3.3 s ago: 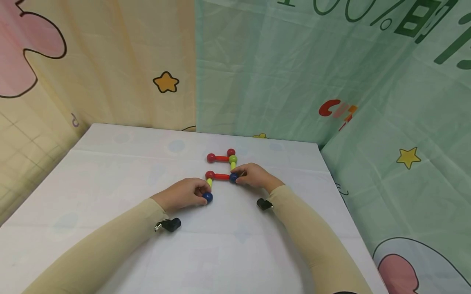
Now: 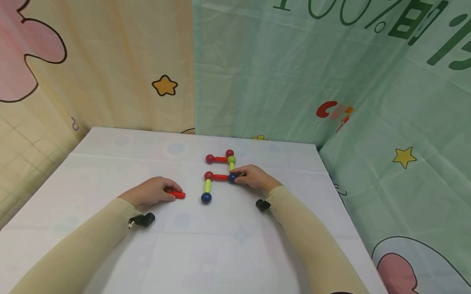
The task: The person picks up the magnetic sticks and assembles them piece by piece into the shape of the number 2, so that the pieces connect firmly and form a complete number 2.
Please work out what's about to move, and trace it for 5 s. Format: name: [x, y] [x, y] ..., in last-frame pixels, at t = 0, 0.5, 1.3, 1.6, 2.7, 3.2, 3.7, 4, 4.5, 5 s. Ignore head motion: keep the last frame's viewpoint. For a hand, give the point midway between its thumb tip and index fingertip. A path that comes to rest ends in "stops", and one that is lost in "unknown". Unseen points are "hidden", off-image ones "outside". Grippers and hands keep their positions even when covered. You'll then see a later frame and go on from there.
red magnetic stick: [177, 194] [177, 194] [178, 194] [178, 193] [205, 187] [215, 191] [219, 196] stops
left hand: [176, 197] [177, 197] [177, 197] [176, 196] [202, 190] [213, 194] [217, 198] stops

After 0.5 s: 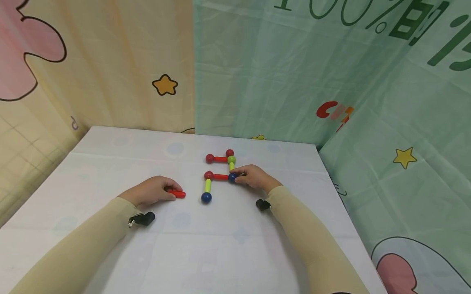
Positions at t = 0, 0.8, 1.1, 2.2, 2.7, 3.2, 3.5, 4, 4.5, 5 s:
red magnetic stick: [177, 194] [178, 194] [178, 192] [205, 187] [215, 191] [219, 196] stops
left hand: [177, 197] [177, 197] [176, 196] [202, 190] [213, 194] [217, 198] stops

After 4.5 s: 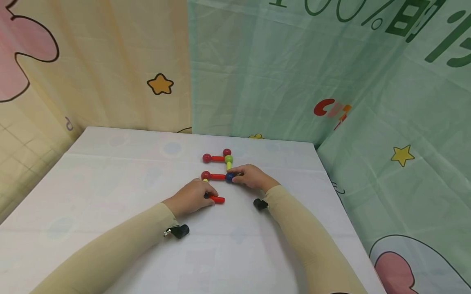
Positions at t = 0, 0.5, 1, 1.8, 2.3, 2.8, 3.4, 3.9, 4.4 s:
right hand: [228, 178] [228, 177] [228, 177] [230, 153] [225, 150] [224, 151] stops

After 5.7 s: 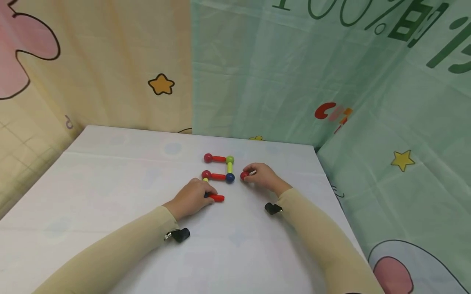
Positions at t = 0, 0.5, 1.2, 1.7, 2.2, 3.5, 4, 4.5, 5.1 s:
red magnetic stick: [216, 198] [218, 194] [218, 189] stops
red magnetic ball: [244, 176] [243, 183] [237, 186] [234, 186] [233, 187] stops
left hand: [214, 200] [215, 196] [216, 191] [216, 189] [216, 190] [215, 189] [213, 189] [210, 189] [198, 181]
right hand: [241, 176] [240, 183] [234, 186] [232, 187] [230, 188] [228, 189] [228, 190] [228, 190] [236, 185]

